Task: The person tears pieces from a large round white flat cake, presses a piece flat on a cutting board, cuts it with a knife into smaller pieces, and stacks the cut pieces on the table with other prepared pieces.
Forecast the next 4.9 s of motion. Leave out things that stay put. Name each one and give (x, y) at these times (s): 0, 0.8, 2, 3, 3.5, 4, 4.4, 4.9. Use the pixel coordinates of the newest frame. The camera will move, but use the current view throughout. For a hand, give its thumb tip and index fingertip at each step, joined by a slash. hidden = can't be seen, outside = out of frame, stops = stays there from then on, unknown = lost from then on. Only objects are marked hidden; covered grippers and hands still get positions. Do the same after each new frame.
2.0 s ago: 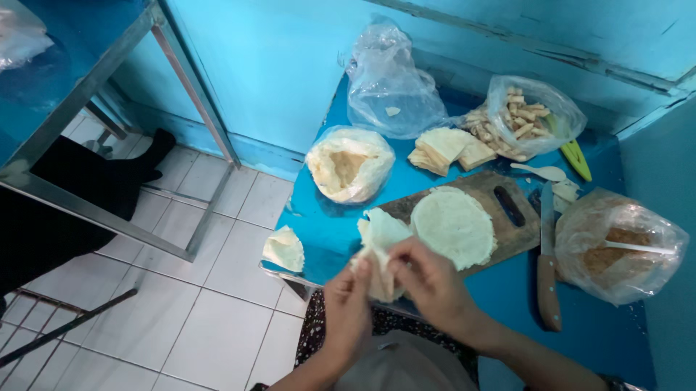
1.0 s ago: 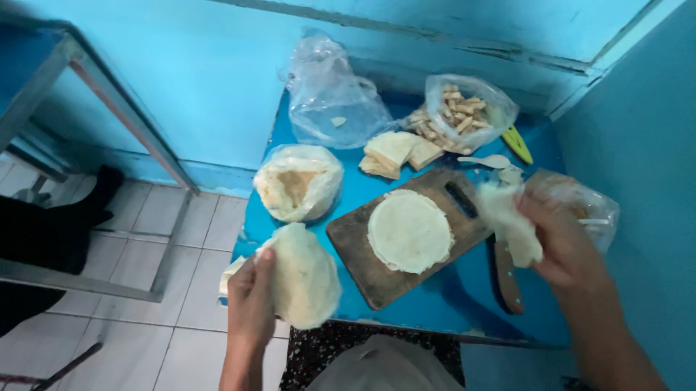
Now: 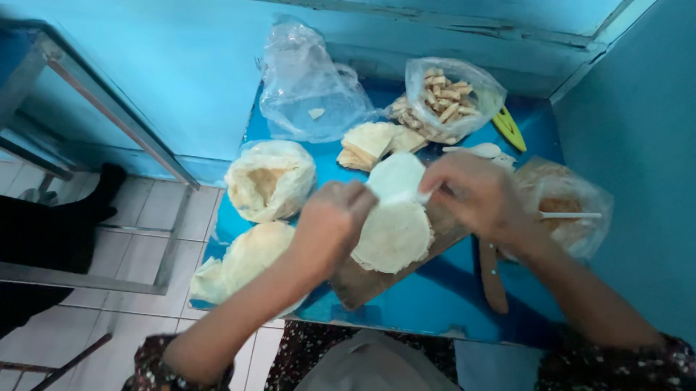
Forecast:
thin round white wrapper: (397, 185) (383, 225) (384, 226) (382, 219) stops
left hand: (366, 218)/(370, 207) (372, 274)/(371, 251) (397, 304)/(382, 252) (340, 298)/(338, 273) (356, 262)/(336, 222) (360, 246)/(325, 201) stops
right hand: (429, 194)/(428, 185) (425, 260)/(418, 247) (392, 193)/(397, 186) (377, 253)/(378, 248) (388, 250)/(387, 249) (377, 249)/(375, 237) (379, 245)/(376, 238) (382, 241)/(380, 236)

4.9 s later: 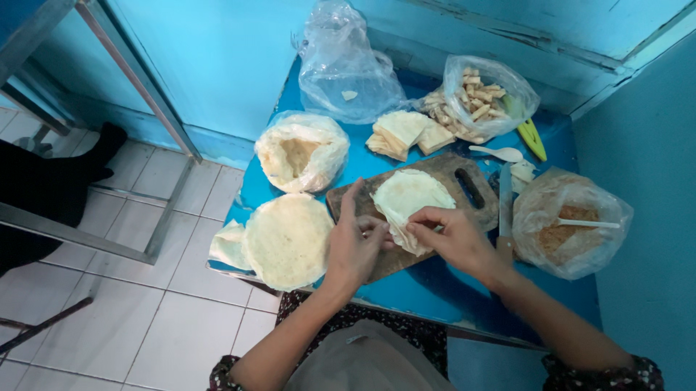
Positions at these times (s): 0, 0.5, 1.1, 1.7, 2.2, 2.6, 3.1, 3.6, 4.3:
thin round white wrapper: (413, 206) (419, 207) (448, 168) (402, 215) (401, 222) stops
left hand: (383, 228)/(356, 181) (378, 233)/(357, 190) (373, 242)/(371, 217) (364, 271)/(366, 240) (367, 266)/(363, 236) (367, 274)/(375, 239) (368, 275)/(375, 239) (372, 272)/(376, 238) (238, 321)/(232, 307)
right hand: (408, 230)/(405, 225) (436, 202)/(433, 203) (455, 193)/(447, 177) (410, 266)/(395, 244) (405, 274)/(391, 256) (446, 230)/(443, 216) (431, 215)/(435, 199) (439, 198)/(441, 192) (301, 283)/(297, 267)

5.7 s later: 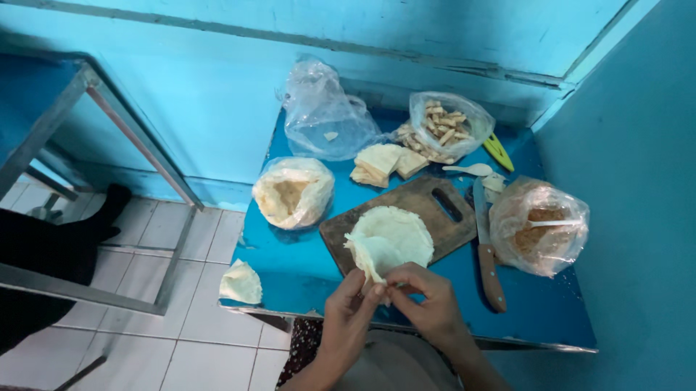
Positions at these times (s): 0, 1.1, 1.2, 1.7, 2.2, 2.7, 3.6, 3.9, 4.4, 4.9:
bunch of thin round pale wrappers: (372, 258) (374, 269) (379, 282) (288, 263) (294, 265) (294, 266) (296, 269) (298, 272) (323, 267) (326, 258)
thin round white wrapper: hidden hidden hidden (488, 254) (410, 183) (387, 233) stops
left hand: (382, 287)/(385, 285) (375, 291)/(372, 280) (368, 284)/(366, 286) (264, 254)/(272, 244) (279, 261)/(274, 246) (279, 262)/(277, 254) (276, 264)/(277, 248) (279, 267)/(277, 250) (297, 273)/(315, 267) (330, 284)/(330, 261)
right hand: (389, 290)/(386, 284) (393, 282)/(392, 269) (408, 262)/(404, 251) (510, 234)/(495, 222) (424, 218)/(420, 212) (406, 279)/(392, 265) (432, 260)/(423, 247) (417, 274)/(414, 265) (348, 295)/(355, 271) (350, 274)/(343, 269)

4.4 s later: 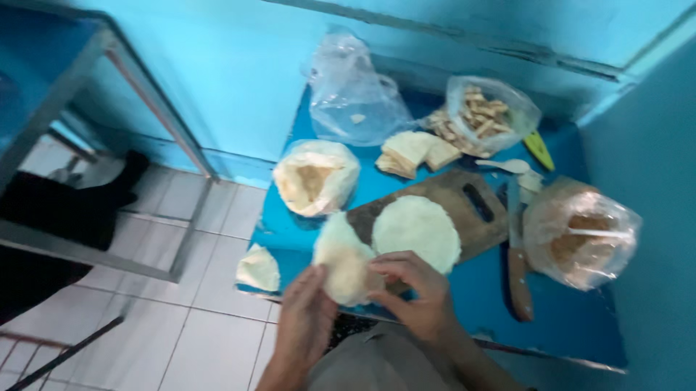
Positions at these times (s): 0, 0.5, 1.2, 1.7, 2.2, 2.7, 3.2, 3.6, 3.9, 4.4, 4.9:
bunch of thin round pale wrappers: (344, 261) (347, 252) (359, 270) (272, 276) (288, 269) (297, 265) (350, 253) (350, 258) (352, 260) (371, 264) (382, 268)
thin round white wrapper: hidden hidden (405, 263) (531, 212) (414, 231) (418, 237) stops
left hand: (316, 265)/(334, 259) (351, 280)/(351, 255) (336, 282)/(347, 266) (241, 277)/(248, 256) (263, 271)/(274, 256) (274, 266)/(281, 248) (322, 260)/(342, 252) (336, 270)/(351, 261) (348, 276)/(356, 265) (361, 279)/(370, 272) (377, 286)/(378, 273)
right hand: (369, 294)/(379, 271) (371, 270)/(364, 265) (426, 242)/(412, 234) (546, 207)/(546, 197) (430, 265)/(419, 249) (468, 261)/(465, 238) (391, 291)/(398, 270) (378, 272)/(366, 269) (383, 276)/(375, 268) (399, 259)/(391, 261) (412, 250)/(394, 235)

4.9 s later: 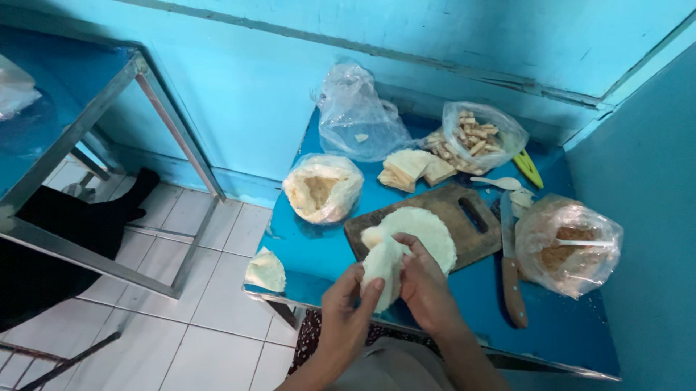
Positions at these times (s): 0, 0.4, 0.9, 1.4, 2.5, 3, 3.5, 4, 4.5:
bunch of thin round pale wrappers: (383, 268) (375, 260) (307, 255) (288, 270) (344, 262) (336, 266) stops
thin round white wrapper: hidden (410, 261) (484, 246) (409, 242) (388, 231) (362, 247) (432, 209) (428, 232) (422, 232)
left hand: (378, 284)/(379, 273) (333, 265)/(345, 253) (263, 257)/(283, 240) (254, 267)/(273, 253) (326, 244)/(318, 239) (338, 234)/(340, 196) (381, 197)/(383, 160) (402, 284)/(406, 258) (408, 287)/(409, 261)
right hand: (410, 252)/(394, 239) (444, 248)/(421, 235) (507, 236)/(502, 216) (425, 230)/(421, 217) (401, 205)/(389, 183) (388, 216)/(363, 182) (441, 195)/(435, 162) (449, 267)/(439, 256) (464, 264)/(452, 256)

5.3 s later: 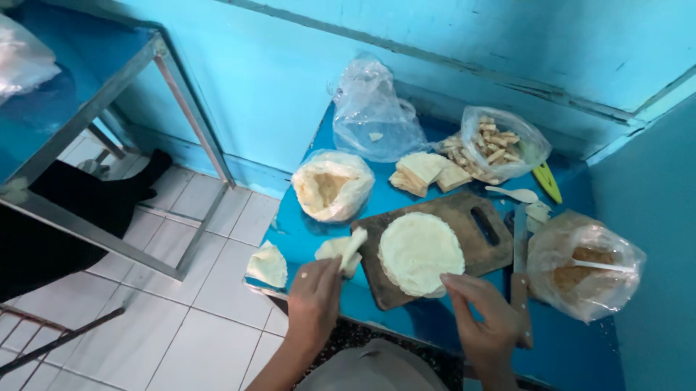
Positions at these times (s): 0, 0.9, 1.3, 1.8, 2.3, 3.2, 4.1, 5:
bunch of thin round pale wrappers: (343, 251) (405, 277) (362, 250) (287, 235) (334, 272) (355, 251) (355, 251) (348, 251)
thin round white wrapper: hidden hidden hidden (375, 258) (367, 254) (435, 236) (424, 250) (424, 254)
left hand: (340, 272)/(339, 253) (386, 277)/(406, 282) (374, 281)/(377, 267) (242, 241)/(261, 223) (311, 253)/(332, 237) (402, 262)/(423, 246) (407, 319)/(409, 270) (310, 237)/(324, 238)
right hand: (451, 286)/(450, 275) (428, 270)/(432, 239) (390, 273)/(391, 236) (404, 253)/(405, 243) (396, 242)/(383, 210) (457, 263)/(445, 250) (444, 299)/(443, 276) (457, 281)/(455, 262)

